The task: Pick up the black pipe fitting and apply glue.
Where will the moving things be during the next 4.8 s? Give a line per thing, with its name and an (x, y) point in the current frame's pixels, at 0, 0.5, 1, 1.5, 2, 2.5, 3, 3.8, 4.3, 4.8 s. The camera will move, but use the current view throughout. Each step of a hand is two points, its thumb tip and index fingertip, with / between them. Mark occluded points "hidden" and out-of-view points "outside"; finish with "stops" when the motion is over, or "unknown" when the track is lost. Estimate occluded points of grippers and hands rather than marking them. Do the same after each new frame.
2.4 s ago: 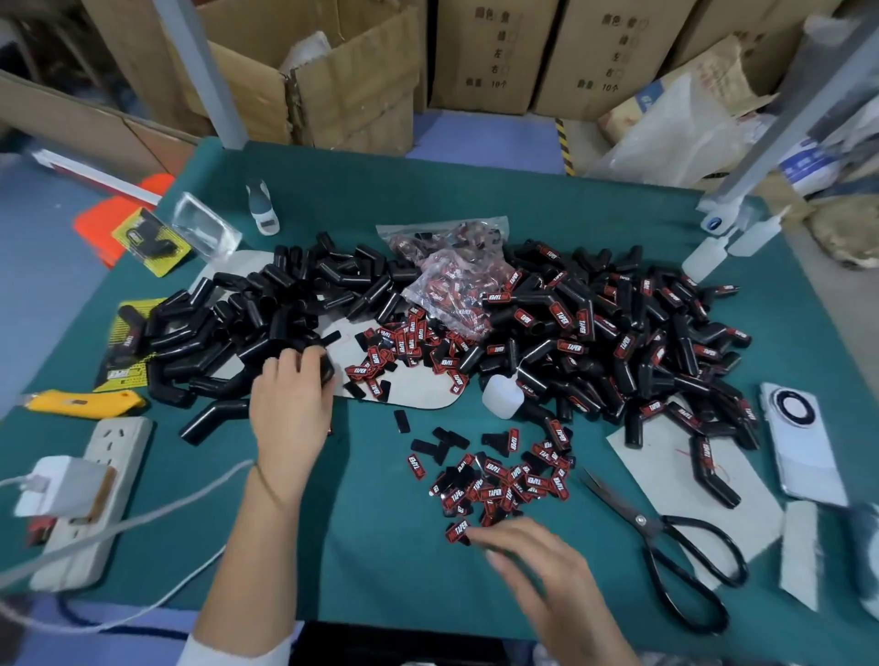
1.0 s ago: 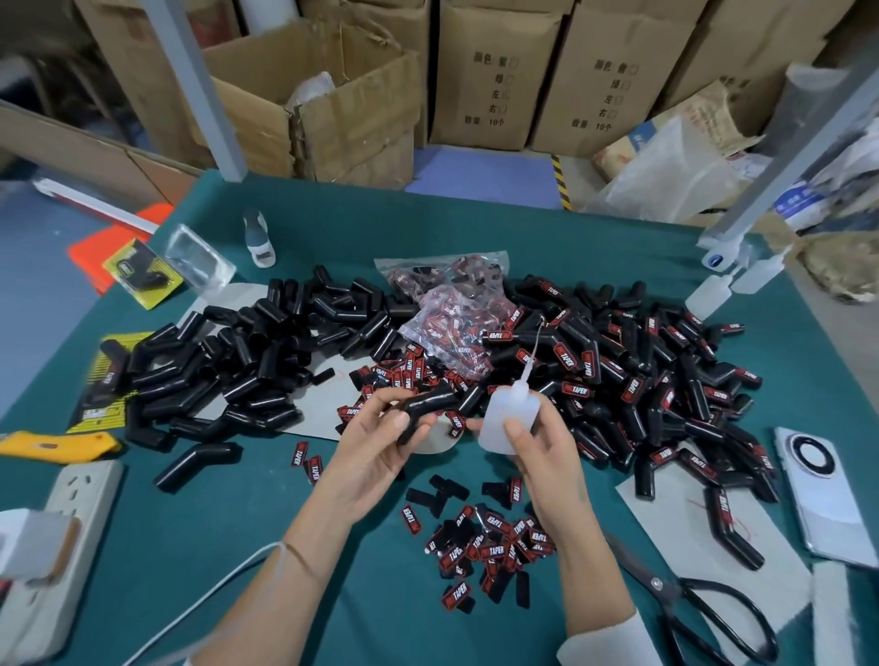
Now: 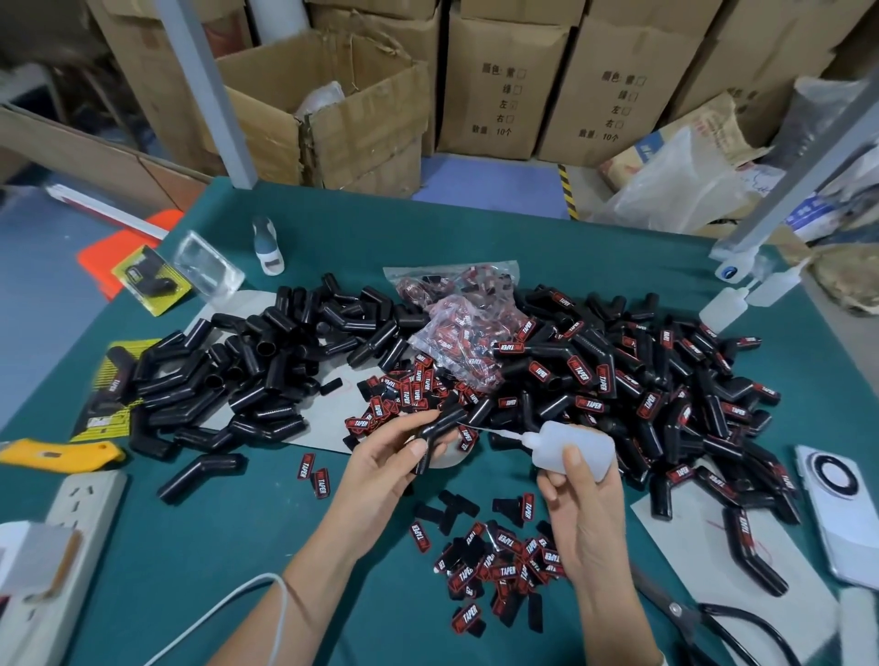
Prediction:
black angled pipe fitting: (433, 431) (433, 434) (435, 388) (436, 381) (446, 376) (444, 379) stops
translucent white glue bottle: (571, 449) (580, 449) (601, 385) (600, 378) (621, 379) (620, 385) (624, 390) stops
left hand: (425, 441)/(434, 412) (432, 453)/(436, 409) (433, 399)/(441, 359) (425, 384)/(447, 348) (433, 377)/(464, 346) (432, 379)/(458, 349) (436, 387)/(465, 357) stops
right hand: (566, 441)/(564, 427) (578, 431)/(566, 416) (597, 373)/(587, 355) (601, 361)/(586, 346) (623, 360)/(611, 345) (628, 364)/(613, 349) (635, 367)/(619, 352) stops

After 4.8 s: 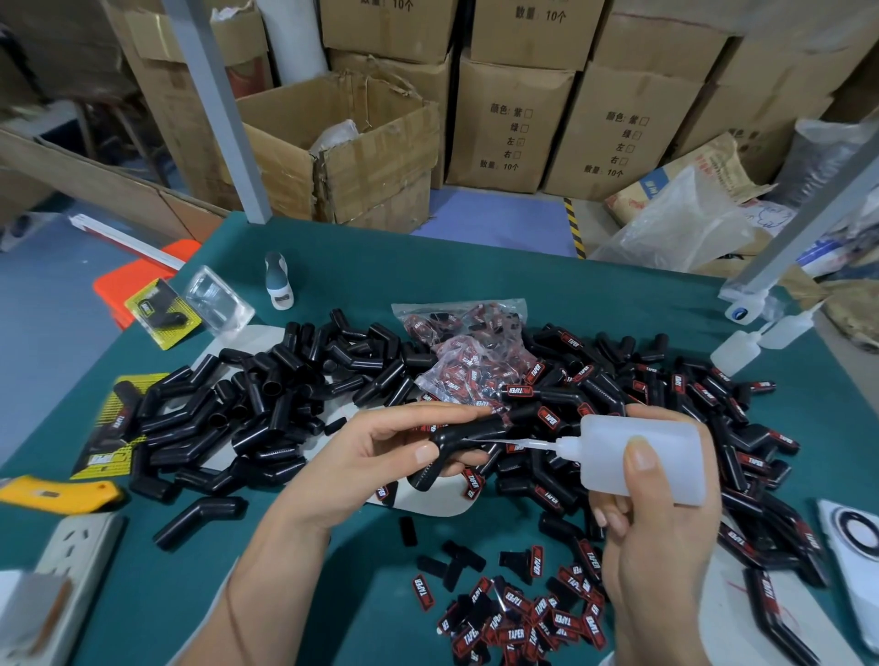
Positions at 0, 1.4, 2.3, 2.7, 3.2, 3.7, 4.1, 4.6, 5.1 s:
right hand: (653, 437)/(636, 413) (655, 439)/(634, 415) (652, 442)/(635, 417) (648, 441)/(636, 416) (647, 441)/(636, 417) (644, 443)/(640, 416) (646, 441)/(645, 417) (653, 444)/(654, 418) (653, 445)/(654, 419)

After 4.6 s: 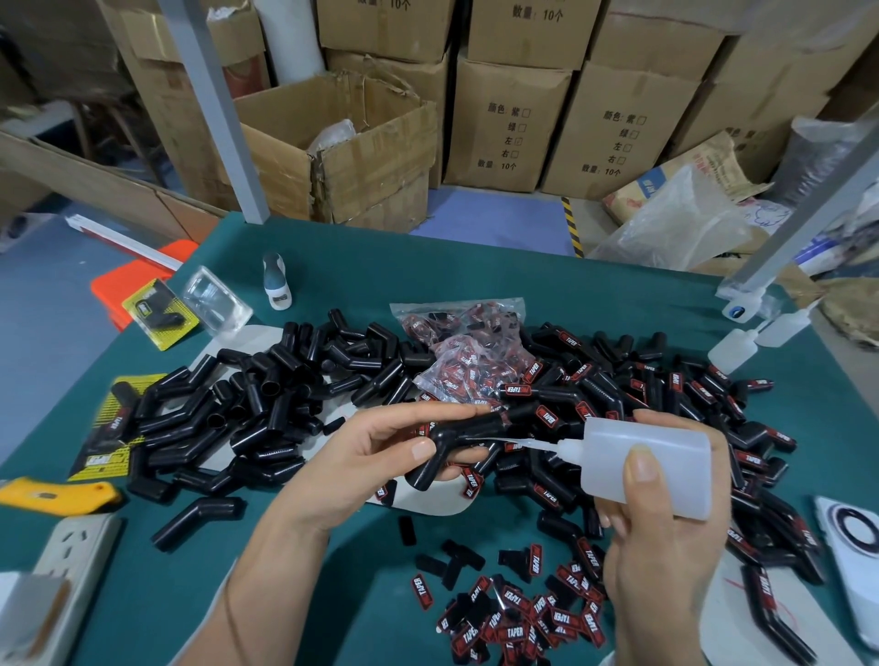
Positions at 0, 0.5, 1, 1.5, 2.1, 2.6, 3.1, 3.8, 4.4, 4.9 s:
black angled pipe fitting: (453, 434) (454, 435) (455, 436) (454, 437) (452, 438) (451, 439) (453, 439) (473, 454) stops
translucent white glue bottle: (644, 467) (644, 468) (643, 468) (649, 466) (659, 466) (664, 466) (670, 469) stops
left hand: (436, 439)/(475, 404) (441, 441)/(470, 403) (443, 445)/(471, 408) (441, 446)/(469, 407) (442, 446)/(468, 407) (440, 446)/(468, 408) (444, 446)/(466, 393) (481, 470)/(482, 390) stops
right hand: (651, 442)/(652, 416) (651, 443)/(652, 417) (644, 444)/(645, 419) (656, 444)/(650, 416) (671, 442)/(662, 417) (667, 446)/(672, 421) (674, 452)/(681, 422) (677, 451)/(688, 423) (674, 444)/(675, 420) (689, 445)/(684, 416)

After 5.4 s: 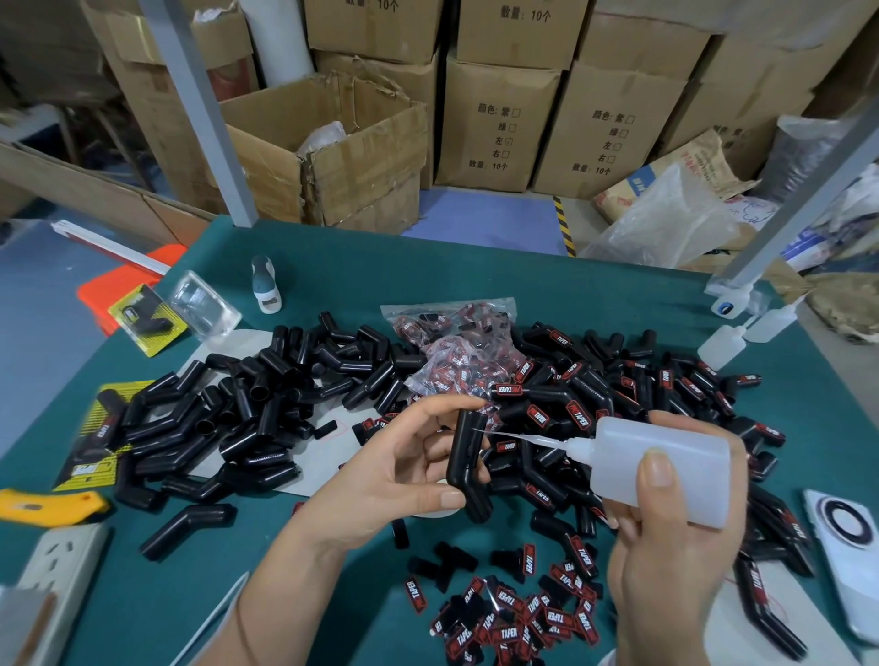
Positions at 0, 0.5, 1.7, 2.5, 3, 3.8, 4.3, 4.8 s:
black angled pipe fitting: (463, 464) (460, 463) (484, 427) (492, 436) stops
translucent white glue bottle: (659, 470) (655, 475) (651, 476) (643, 483) (645, 484) stops
left hand: (470, 481)/(470, 400) (471, 484)/(473, 399) (456, 438)/(471, 432) (463, 450)/(477, 439) stops
right hand: (673, 446)/(669, 417) (662, 449)/(662, 426) (656, 456)/(655, 426) (644, 463)/(644, 429) (646, 460)/(648, 430) (650, 471)/(652, 435) unknown

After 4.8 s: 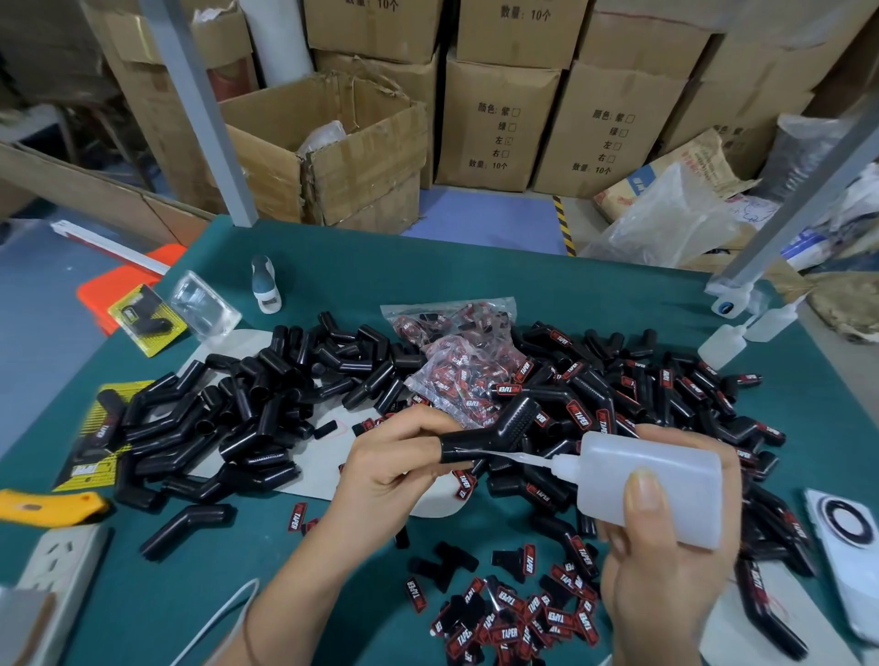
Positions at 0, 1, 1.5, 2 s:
right hand: (632, 420)/(644, 392) (652, 475)/(656, 438) (649, 473)/(654, 437) (659, 473)/(663, 437)

